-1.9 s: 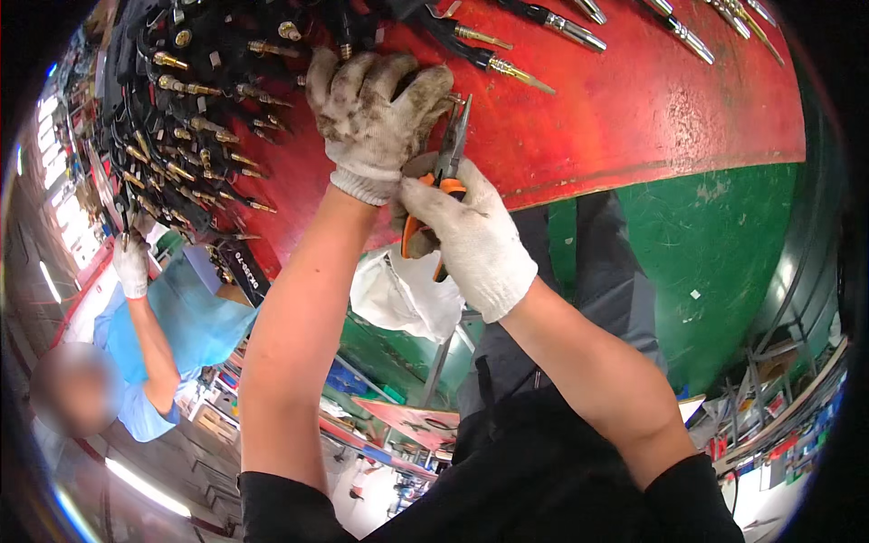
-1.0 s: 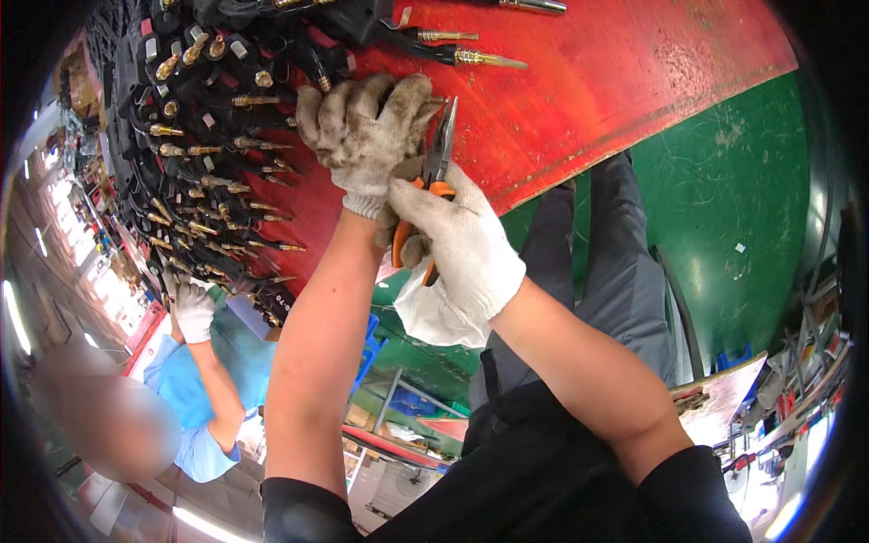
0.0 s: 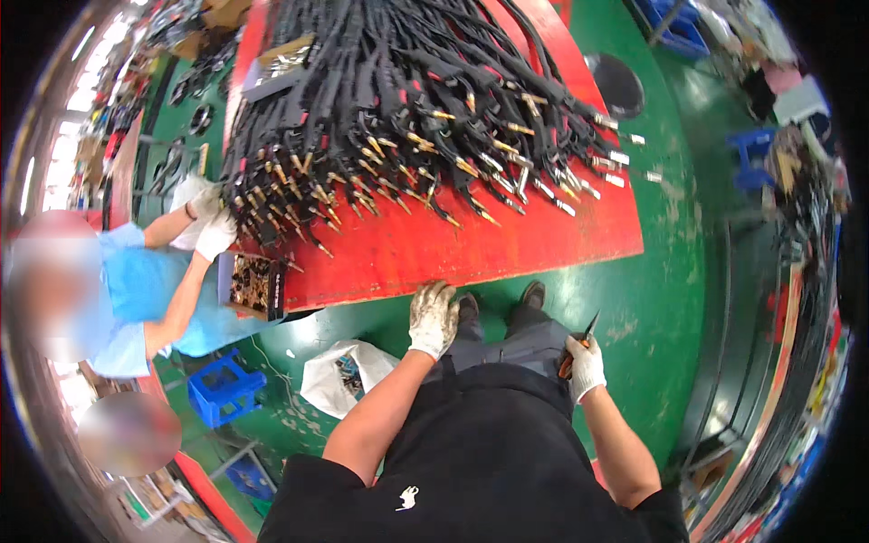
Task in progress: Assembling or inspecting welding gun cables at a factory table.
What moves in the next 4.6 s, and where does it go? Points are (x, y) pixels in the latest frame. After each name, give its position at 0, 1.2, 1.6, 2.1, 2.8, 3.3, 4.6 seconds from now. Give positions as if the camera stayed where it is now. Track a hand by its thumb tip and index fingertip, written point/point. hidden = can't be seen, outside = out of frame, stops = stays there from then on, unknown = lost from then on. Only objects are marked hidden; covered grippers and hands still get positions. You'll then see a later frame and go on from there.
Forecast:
orange-handled needle-nose pliers: (581, 342) (591, 272) (599, 263) (604, 244) (550, 225) (546, 219) (537, 218)
black welding gun with brass tip: (445, 216) (444, 218) (417, 215) (431, 215) stops
silver welding nozzle: hidden hidden hidden (513, 209) (513, 209) (505, 190) (503, 188)
left hand: (457, 304)/(454, 287) (462, 225)/(454, 236) (426, 233)/(423, 246) (440, 241)/(452, 253) (494, 172)/(504, 187) (497, 188)/(510, 188) (493, 193)/(509, 189)
right hand: (571, 338)/(572, 338) (582, 282)/(586, 280) (585, 275)/(590, 273) (594, 258)/(597, 254) (556, 249)/(551, 237) (552, 239)/(547, 227) (539, 237)/(537, 228)

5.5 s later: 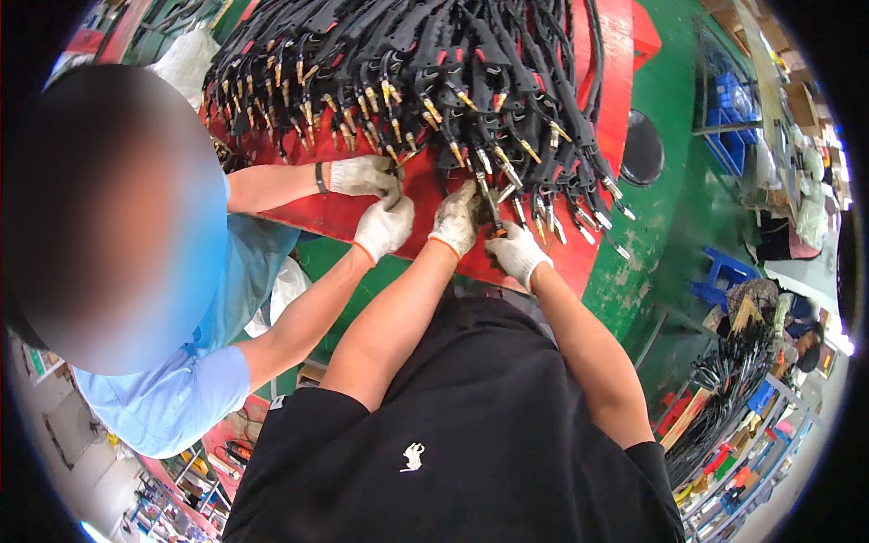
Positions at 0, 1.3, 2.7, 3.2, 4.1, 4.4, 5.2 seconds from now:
orange-handled needle-nose pliers: (497, 224) (501, 220) (487, 277) (492, 245) (491, 241) (486, 240) (498, 240)
silver welding nozzle: (483, 186) (490, 192) (467, 251) (445, 255) (448, 249) (453, 252) hidden
left hand: (470, 181)/(489, 186) (484, 165)/(490, 182) (463, 228)/(464, 228) (440, 229)/(443, 229) (449, 227)/(452, 228) (455, 227)/(458, 228) (472, 181)/(474, 197)
right hand: (491, 244)/(493, 236) (491, 237)/(492, 233) (489, 299)/(493, 284) (488, 261)/(490, 256) (494, 262)/(493, 257) (489, 257)/(493, 251) (498, 256)/(502, 250)

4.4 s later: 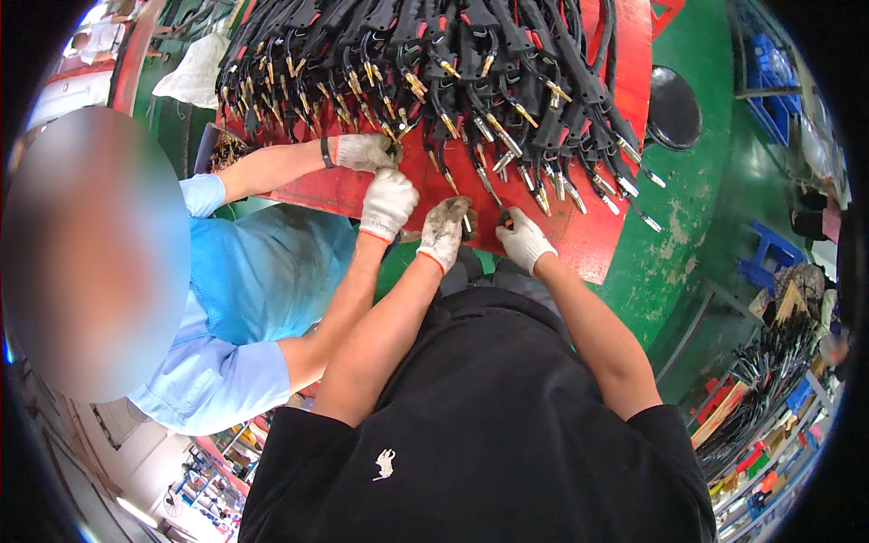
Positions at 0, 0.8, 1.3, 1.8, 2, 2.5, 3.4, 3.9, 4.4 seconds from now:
orange-handled needle-nose pliers: (501, 210) (509, 211) (512, 216) (552, 274) (532, 263) (518, 206) (522, 180) (523, 182) (570, 243)
silver welding nozzle: (485, 181) (489, 171) (492, 170) (543, 232) (520, 218) (468, 177) hidden hidden hidden
silver welding nozzle: hidden hidden hidden (504, 140) (504, 140) (504, 140) (505, 137) (502, 148) (560, 194)
left hand: (465, 199)/(472, 200) (481, 150)/(487, 166) (485, 152)/(482, 157) (477, 148)/(479, 166) (488, 178)/(499, 195) (464, 136)/(464, 147) (491, 136)/(490, 141) (492, 117)/(503, 132) (488, 121)/(493, 140)
right hand: (504, 229)/(510, 222) (509, 229)/(515, 221) (508, 231)/(515, 224) (544, 287)/(548, 281) (525, 276)/(531, 265) (508, 225)/(512, 216) (513, 197)/(520, 190) (513, 199)/(523, 186) (550, 253)/(552, 253)

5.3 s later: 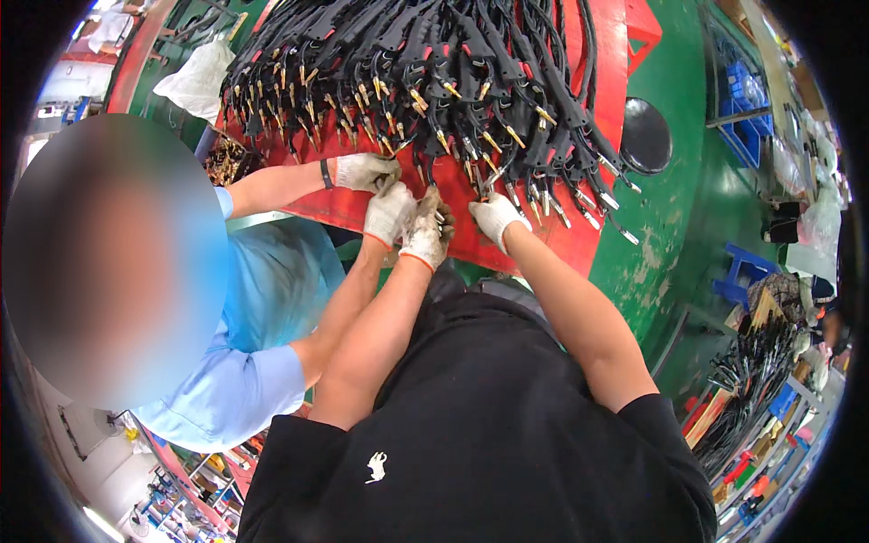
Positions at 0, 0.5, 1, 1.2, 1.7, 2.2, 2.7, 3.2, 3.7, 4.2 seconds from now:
orange-handled needle-nose pliers: (485, 193) (481, 195) (482, 165) (488, 166) (490, 177) (527, 240) (492, 228) (479, 220) stops
silver welding nozzle: (471, 149) (471, 149) (463, 131) (469, 141) (477, 151) (509, 197) (443, 214) (453, 226) stops
left hand: (435, 188)/(440, 201) (448, 188)/(453, 205) (460, 133)/(456, 141) (464, 119)/(450, 131) (464, 119)/(451, 125) (476, 168)/(476, 184) (424, 194)/(440, 204) (452, 200)/(455, 205) stops
right hand: (474, 204)/(479, 207) (475, 196)/(486, 191) (483, 178)/(491, 172) (487, 184)/(499, 181) (499, 196)/(501, 191) (519, 258)/(523, 252) (485, 246)/(487, 236) (470, 201)/(470, 209) (467, 194)/(464, 203) (465, 191)/(465, 203)

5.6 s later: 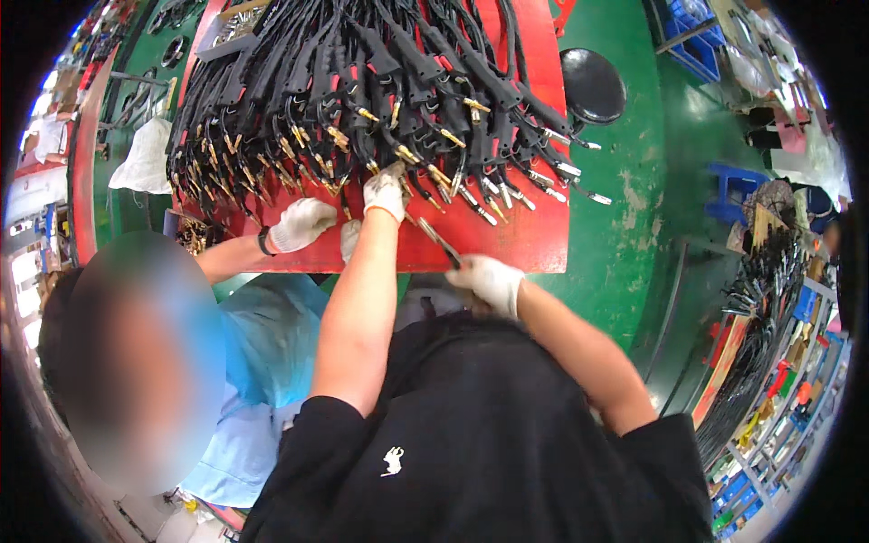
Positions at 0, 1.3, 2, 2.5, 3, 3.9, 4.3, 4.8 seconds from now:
orange-handled needle-nose pliers: (452, 255) (511, 289) (530, 349) hidden hidden (635, 312) (632, 272) (616, 262)
left hand: (395, 160)/(397, 172) (380, 376)/(385, 378) (388, 355)/(396, 357) (423, 318)/(426, 314) (490, 281)/(481, 268) (575, 174)/(555, 147) (545, 185)/(537, 164) (557, 175)/(542, 169)
right hand: (446, 272)/(450, 280) (521, 300)/(521, 287) (525, 360)/(533, 346) (471, 357)/(464, 345) (545, 312)/(529, 292) (633, 318)/(634, 320) (629, 283)/(631, 279) (614, 272)/(614, 267)

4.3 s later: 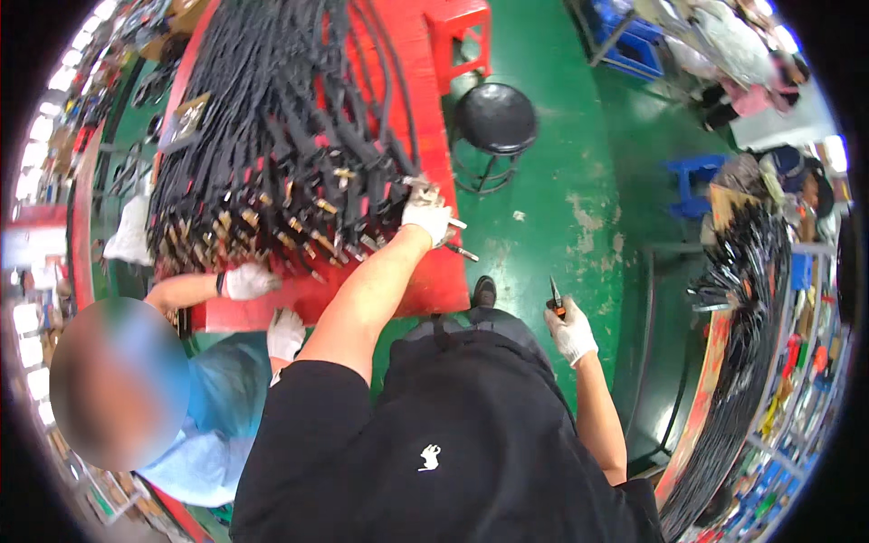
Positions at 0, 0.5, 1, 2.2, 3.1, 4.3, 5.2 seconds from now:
orange-handled needle-nose pliers: (557, 301) (540, 295) (508, 254) (484, 261) (487, 245) (505, 286) (498, 267)
black welding gun with curved neck: hidden (426, 195) (423, 210) (435, 199) (424, 195) (439, 170) (439, 170)
silver welding nozzle: (468, 254) (468, 254) (471, 261) (473, 238) (470, 234) (480, 263) hidden
left hand: (454, 231)/(446, 212) (463, 220)/(451, 217) (442, 213)/(438, 215) (427, 186)/(437, 202) (416, 197)/(432, 201) (463, 242)/(465, 239) (442, 250)/(448, 256)
right hand: (553, 313)/(558, 309) (537, 304)/(540, 300) (505, 266)/(507, 263) (482, 269)/(479, 268) (484, 258)/(491, 256) (508, 300)/(503, 293) (505, 281)/(504, 274)

